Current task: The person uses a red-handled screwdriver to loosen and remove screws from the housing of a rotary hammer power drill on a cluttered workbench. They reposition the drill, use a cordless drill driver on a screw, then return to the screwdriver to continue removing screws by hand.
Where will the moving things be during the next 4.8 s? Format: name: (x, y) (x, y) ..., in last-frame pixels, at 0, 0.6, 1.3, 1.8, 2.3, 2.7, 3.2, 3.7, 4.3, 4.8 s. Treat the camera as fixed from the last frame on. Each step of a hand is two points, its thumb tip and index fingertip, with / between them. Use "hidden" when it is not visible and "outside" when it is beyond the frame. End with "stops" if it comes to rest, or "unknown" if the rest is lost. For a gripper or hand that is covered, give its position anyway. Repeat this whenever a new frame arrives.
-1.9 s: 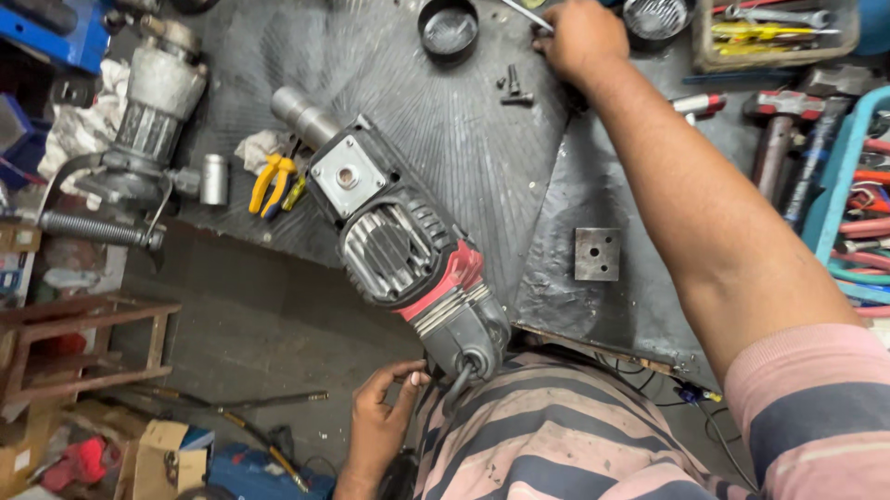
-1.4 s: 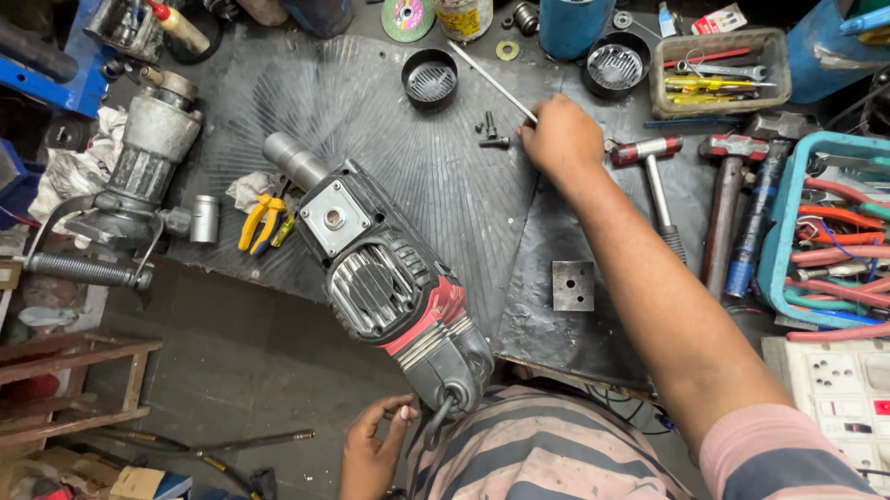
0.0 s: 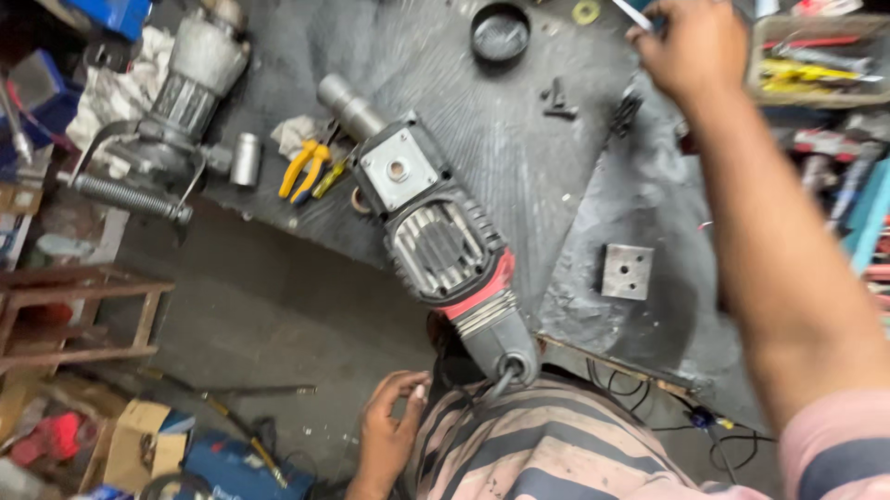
red-handled screwdriver: (642, 21) (670, 327) (761, 333) (720, 374) (667, 490) outside outside outside (677, 369) (692, 387)
left hand: (417, 389)/(419, 373) (598, 416)/(589, 390) (402, 385)/(403, 370) (393, 442)/(396, 427) outside outside outside outside (430, 409)/(435, 396) (463, 348)/(472, 336)
right hand: (633, 41)/(649, 33) (617, 373)/(606, 389) (714, 368)/(716, 345) (727, 398)/(691, 399) (646, 489)/outside outside outside outside (658, 390)/(635, 393) (661, 413)/(632, 402)

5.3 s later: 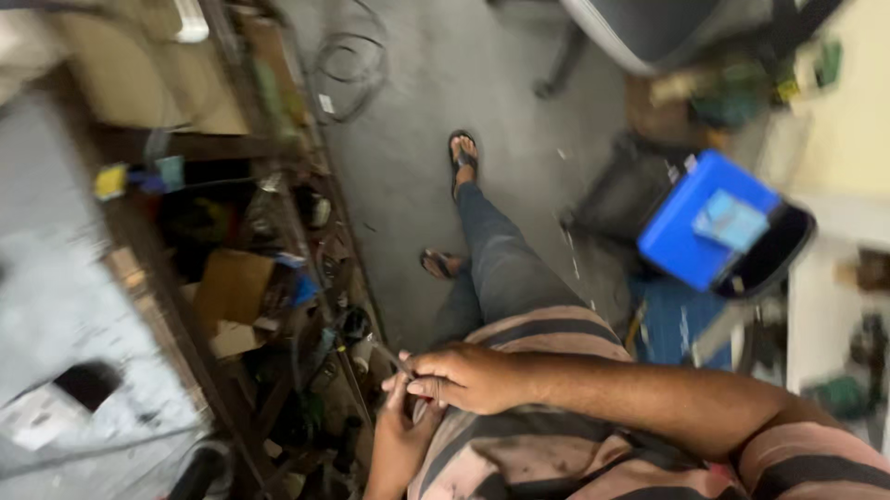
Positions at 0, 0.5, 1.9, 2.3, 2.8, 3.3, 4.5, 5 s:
red-handled screwdriver: (403, 367) (504, 279) (477, 249) (475, 205) (426, 334) (286, 403) (232, 340) (197, 404)
small metal screw: hidden hidden hidden (500, 167) (395, 321) outside outside outside
left hand: (440, 403)/(416, 361) (504, 322)/(498, 318) (508, 253)/(501, 264) (509, 205)/(514, 196) (456, 299)/(459, 291) outside outside (172, 466)/(162, 434)
right hand: (415, 388)/(401, 394) (531, 298)/(525, 276) (487, 69)/(481, 71) (506, 165)/(500, 154) (488, 270)/(420, 257) (365, 277)/(352, 270) (296, 205)/(278, 208) (239, 316)/(231, 316)

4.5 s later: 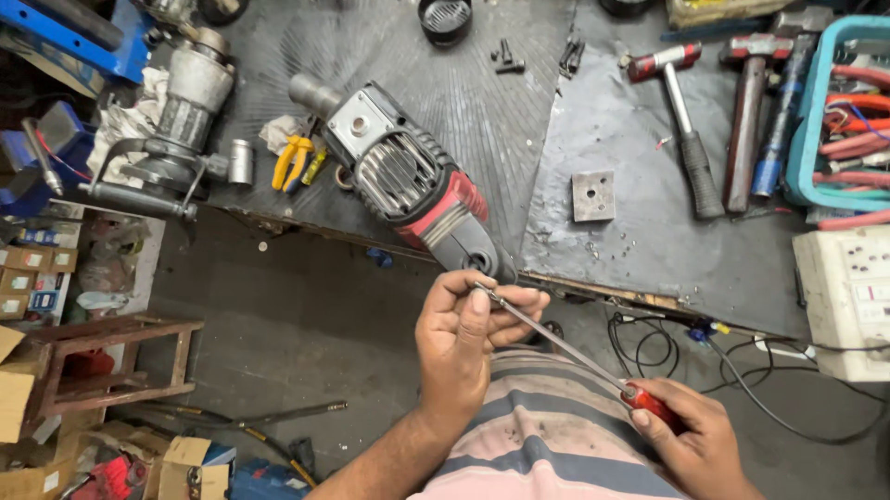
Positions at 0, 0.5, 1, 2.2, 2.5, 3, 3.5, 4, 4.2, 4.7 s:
red-handled screwdriver: (591, 365) (556, 311) (542, 309) (564, 299) (568, 299) (565, 303) (567, 320) (552, 324) (561, 323) (573, 309)
small metal screw: (480, 286) (461, 195) (451, 188) (461, 188) (462, 184) (459, 187) hidden hidden hidden hidden
left hand: (477, 294)/(490, 285) (542, 310)/(548, 279) (529, 303)/(531, 272) (569, 297)/(579, 299) (559, 288)/(570, 293) (546, 282)/(564, 288) (530, 322)/(554, 247) (528, 313)/(528, 293) (551, 306)/(533, 286) (550, 307)/(537, 284)
right hand: (641, 417)/(640, 390) (606, 381)/(597, 351) (583, 374)/(575, 346) (594, 391)/(635, 349) (614, 379)/(622, 335) (612, 391)/(621, 343) (602, 391)/(621, 354) (576, 394)/(607, 366) (593, 390)/(616, 362) (604, 389)/(652, 361)

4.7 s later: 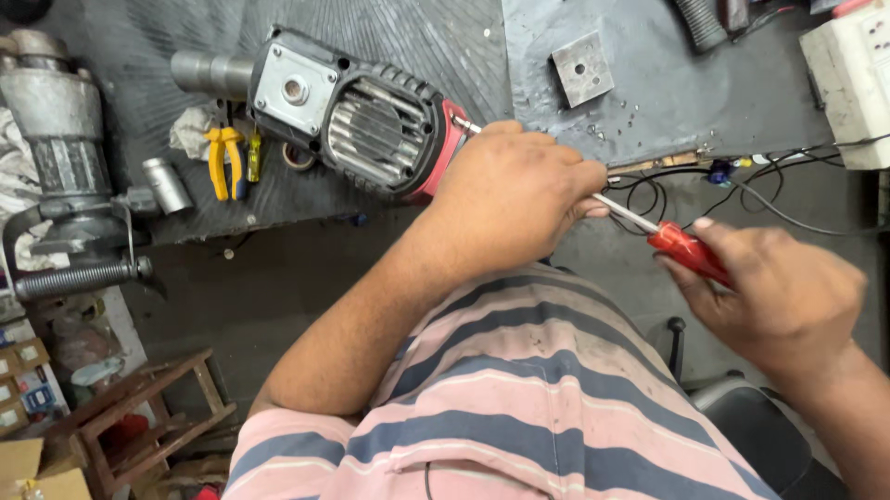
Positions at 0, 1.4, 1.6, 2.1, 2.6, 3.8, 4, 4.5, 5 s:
red-handled screwdriver: (612, 207) (655, 219) (677, 251) (675, 345) (625, 248) (623, 190) (633, 194) (627, 195) (627, 178)
left hand: (598, 219)/(573, 199) (604, 226)/(587, 212) (595, 230)/(586, 223) (579, 268)/(568, 239) (597, 223)/(577, 207) (604, 211)/(572, 197) (610, 205)/(576, 197) (585, 230)/(558, 195) (565, 208)/(574, 172)
right hand: (673, 276)/(715, 231) (706, 260)/(731, 231) (725, 293)/(734, 263) (728, 373)/(710, 352) (685, 297)/(714, 261) (684, 238)/(706, 208) (689, 220)/(678, 218) (681, 234)/(703, 208) (679, 226)/(711, 204)

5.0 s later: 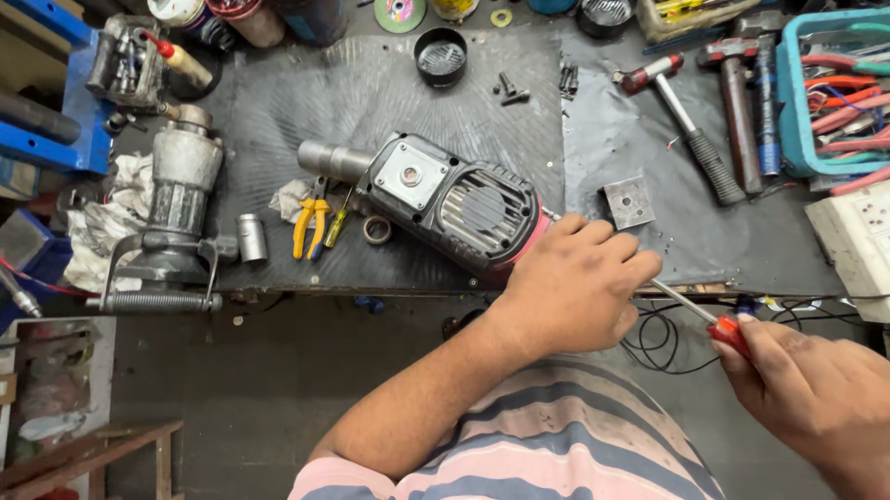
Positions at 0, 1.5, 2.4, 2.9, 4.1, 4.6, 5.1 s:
red-handled screwdriver: (670, 293) (657, 297) (648, 300) (648, 313) (586, 270) (535, 320) (538, 256)
black and red rotary hammer drill: (466, 208) (462, 208) (466, 210) (464, 212) (466, 208) (451, 221) (443, 178)
left hand: (623, 306)/(635, 276) (616, 314)/(625, 292) (620, 302)/(626, 274) (617, 322)/(619, 293) (520, 247)/(496, 160) (458, 290)/(424, 195) (457, 273)/(382, 191)
right hand: (721, 343)/(751, 326) (711, 339)/(700, 329) (687, 338)/(709, 318) (684, 342)/(717, 378) (545, 343)/(564, 307) (513, 374)/(515, 322) (559, 279)/(560, 243)

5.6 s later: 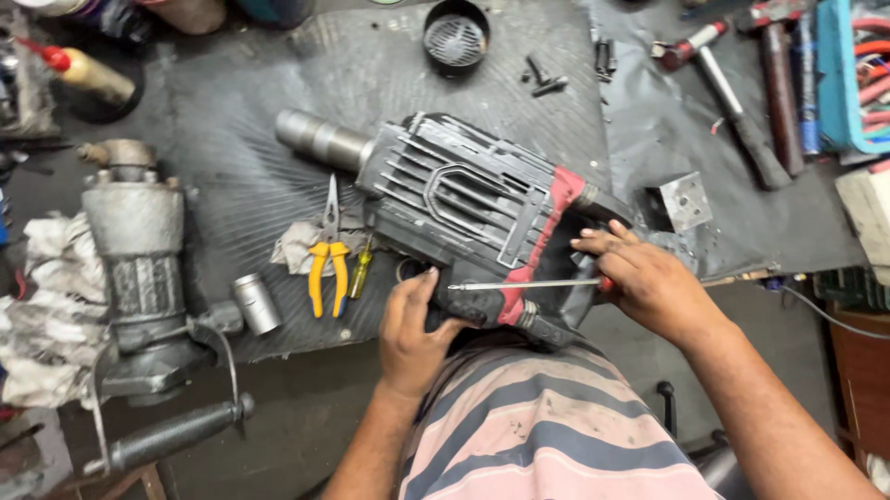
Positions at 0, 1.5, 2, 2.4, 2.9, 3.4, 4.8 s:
red-handled screwdriver: (556, 283) (603, 291) (599, 284) (589, 290) (598, 295) (604, 279) (669, 169)
black and red rotary hammer drill: (466, 208) (466, 208) (472, 208) (471, 210) (467, 210) (495, 207) (460, 222)
left hand: (468, 321)/(433, 275) (599, 269)/(558, 245) (599, 263)/(554, 230) (599, 263)/(558, 233) (599, 271)/(569, 238) (585, 280)/(560, 262) (575, 263)/(540, 247)
right hand: (604, 282)/(614, 275) (657, 329)/(638, 293) (655, 319)/(634, 287) (649, 320)/(624, 306) (637, 310)/(658, 338) (661, 292)/(663, 321) (691, 222)/(699, 201)

